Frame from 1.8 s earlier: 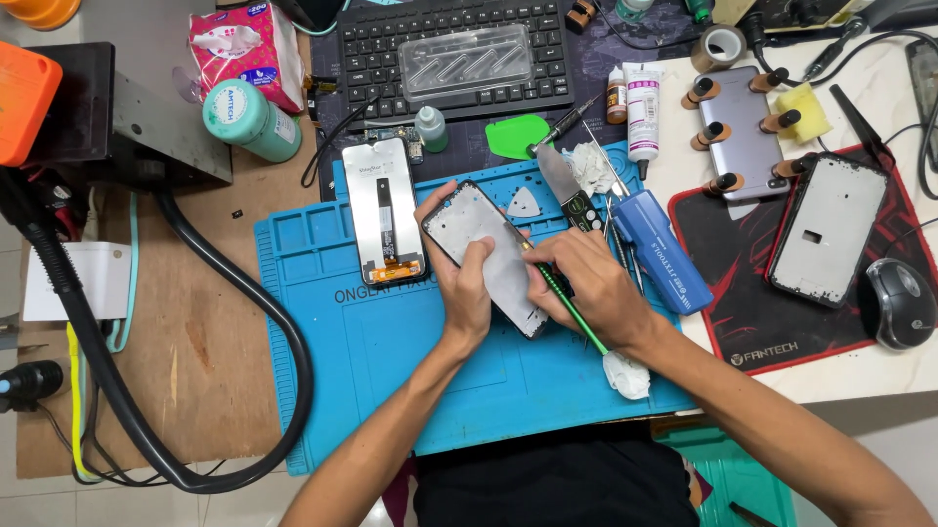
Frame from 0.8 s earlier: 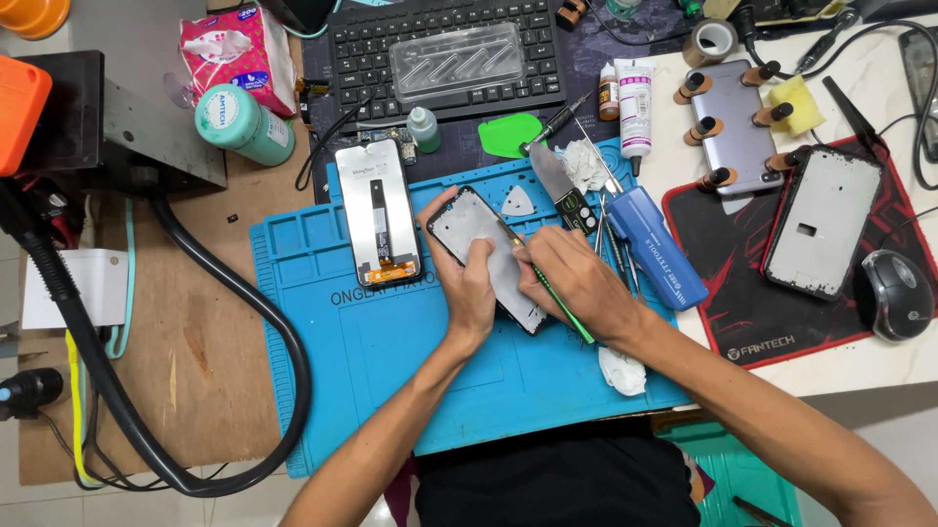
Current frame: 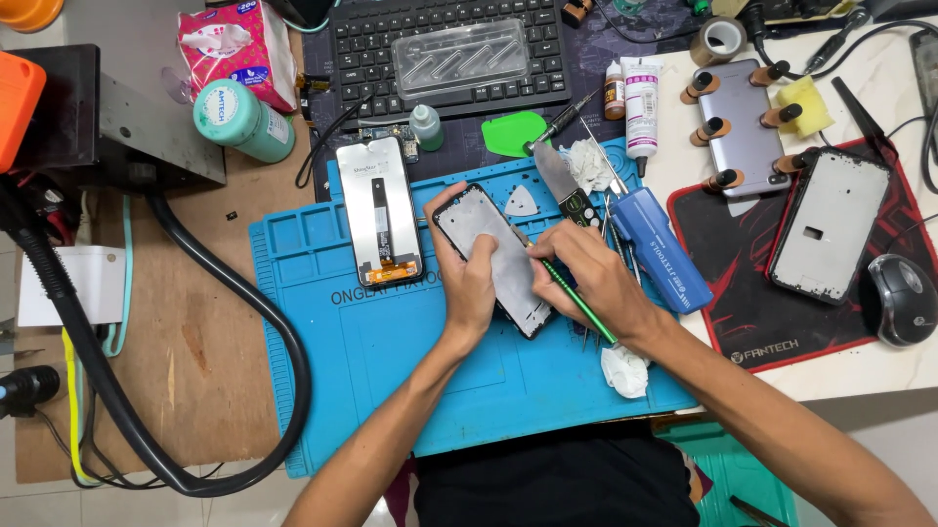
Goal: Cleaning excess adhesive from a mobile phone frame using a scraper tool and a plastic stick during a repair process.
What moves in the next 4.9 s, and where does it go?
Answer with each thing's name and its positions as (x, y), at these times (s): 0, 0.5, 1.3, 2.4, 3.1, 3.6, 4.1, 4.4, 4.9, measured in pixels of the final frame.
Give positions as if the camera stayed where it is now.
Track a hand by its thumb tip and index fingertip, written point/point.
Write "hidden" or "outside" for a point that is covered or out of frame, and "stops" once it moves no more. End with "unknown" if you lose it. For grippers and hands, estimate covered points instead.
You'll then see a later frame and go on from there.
green-handled scraper knife: (570, 293) (569, 294) (567, 293) (566, 287) (563, 280) (566, 285) (558, 277) stops
right hand: (533, 263)/(534, 260) (534, 263)/(534, 261) (530, 261)/(534, 265) (527, 259)/(537, 268) (527, 247)/(529, 253) (526, 254)/(535, 261) (522, 244)/(526, 251) stops

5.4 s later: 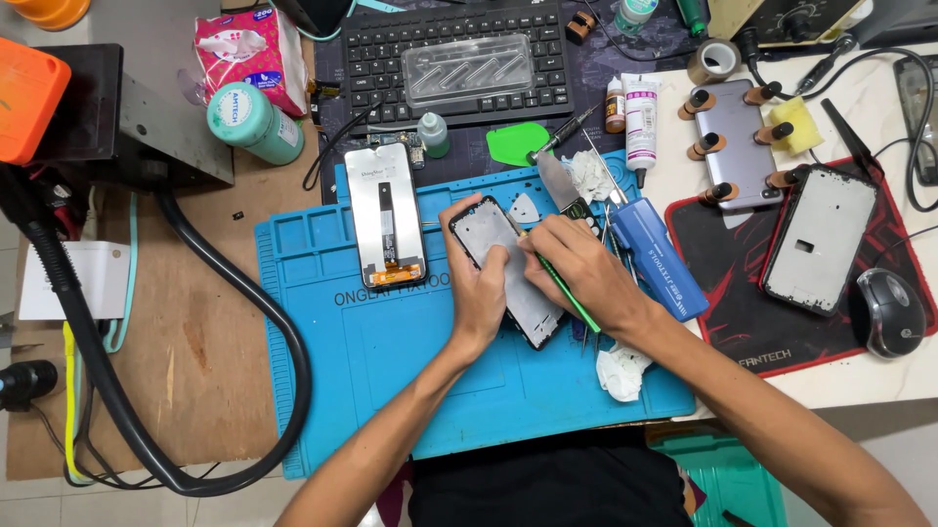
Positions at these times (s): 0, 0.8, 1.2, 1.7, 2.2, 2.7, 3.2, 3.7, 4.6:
green-handled scraper knife: (561, 285) (564, 280) (560, 277) (558, 299) (563, 295) (559, 269) (564, 296) (564, 296) (575, 265)
right hand: (526, 248)/(530, 257) (527, 248)/(530, 253) (524, 244)/(527, 249) (524, 262)/(527, 259) (525, 260)/(526, 262) (529, 241)/(529, 246) (527, 263)/(530, 264) (528, 262)/(529, 266) (544, 231)/(541, 231)

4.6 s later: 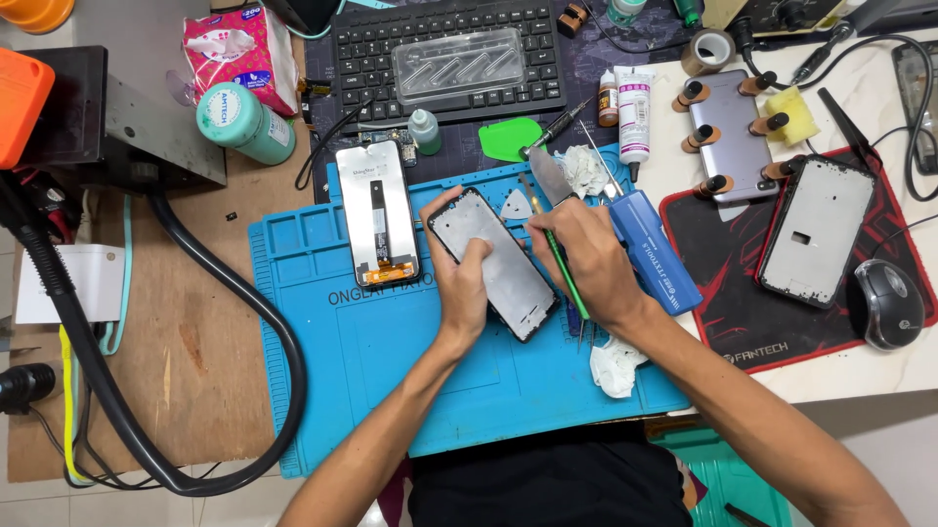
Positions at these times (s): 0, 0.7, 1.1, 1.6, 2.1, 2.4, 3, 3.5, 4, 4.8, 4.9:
black phone frame with silver plate: (492, 265) (501, 281) (522, 273) (480, 248) (440, 247) (441, 251) (442, 252) (450, 252) (450, 242) (463, 250) (463, 251)
green-handled scraper knife: (560, 261) hidden hidden (541, 249) stops
blue electric glue remover with metal rod: (654, 252) (648, 242) (645, 236) (710, 243) (698, 238) (693, 237) (695, 244) (693, 249) (678, 255) stops
left hand: (480, 245)/(452, 184) (491, 233)/(515, 185) (477, 181)/(567, 164) (489, 160)/(567, 195) (492, 159)/(532, 234) (498, 168)/(527, 247) (497, 169)/(536, 228) (494, 171)/(518, 229) (469, 154)/(516, 190) (478, 172)/(529, 174) (478, 172)/(528, 173)
right hand: (533, 227)/(530, 227) (589, 219)/(583, 177) (610, 238)/(651, 186) (672, 264)/(671, 202) (664, 279)/(654, 208) (662, 271)/(648, 206) (665, 280)/(654, 215) (660, 286)/(648, 219) (647, 285)/(641, 220) (636, 276)/(633, 211) (636, 278)/(632, 213)

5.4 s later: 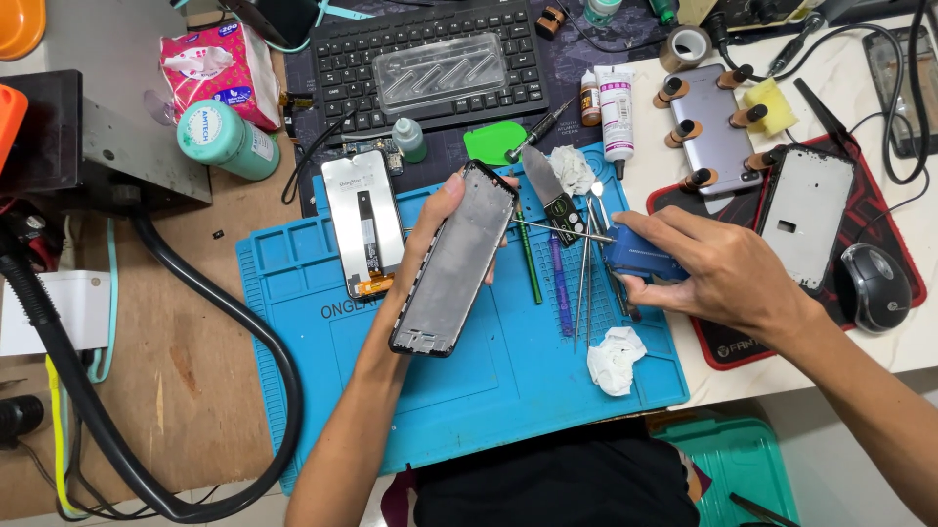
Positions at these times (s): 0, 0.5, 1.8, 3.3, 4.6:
left hand: (457, 178)/(518, 182) (455, 178)/(517, 181) (443, 170)/(515, 173) (467, 184)/(507, 171) (454, 179)/(494, 152)

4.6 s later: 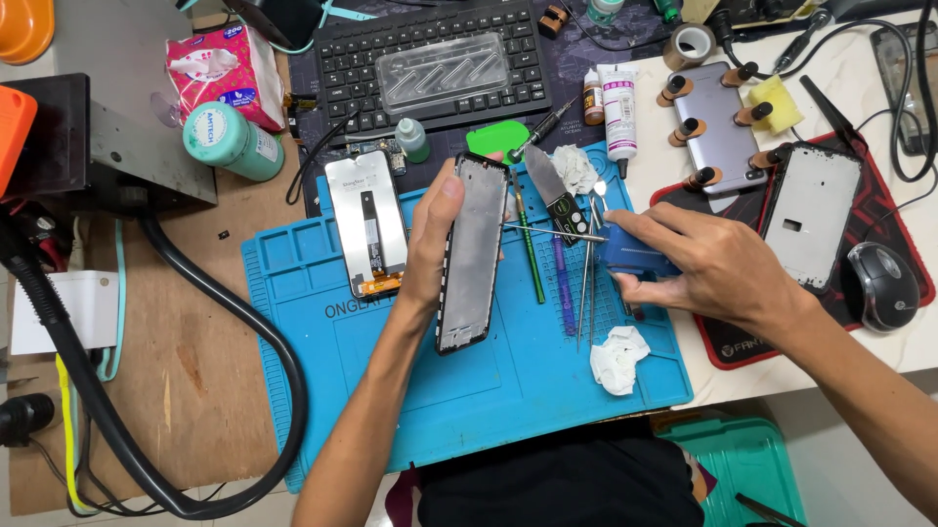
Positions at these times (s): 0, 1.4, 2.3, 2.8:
black phone frame with silver plate: (473, 253) (518, 258) (531, 261) (535, 259)
blue electric glue remover with metal rod: (654, 250) (650, 230) (674, 238) (674, 238)
left hand: (456, 179)/(497, 152) (493, 206)/(507, 143) (526, 225)/(518, 144) (544, 246)/(526, 151)
right hand: (620, 276)/(614, 218) (615, 240)/(644, 181) (569, 230)/(564, 215) (542, 223)/(544, 219)

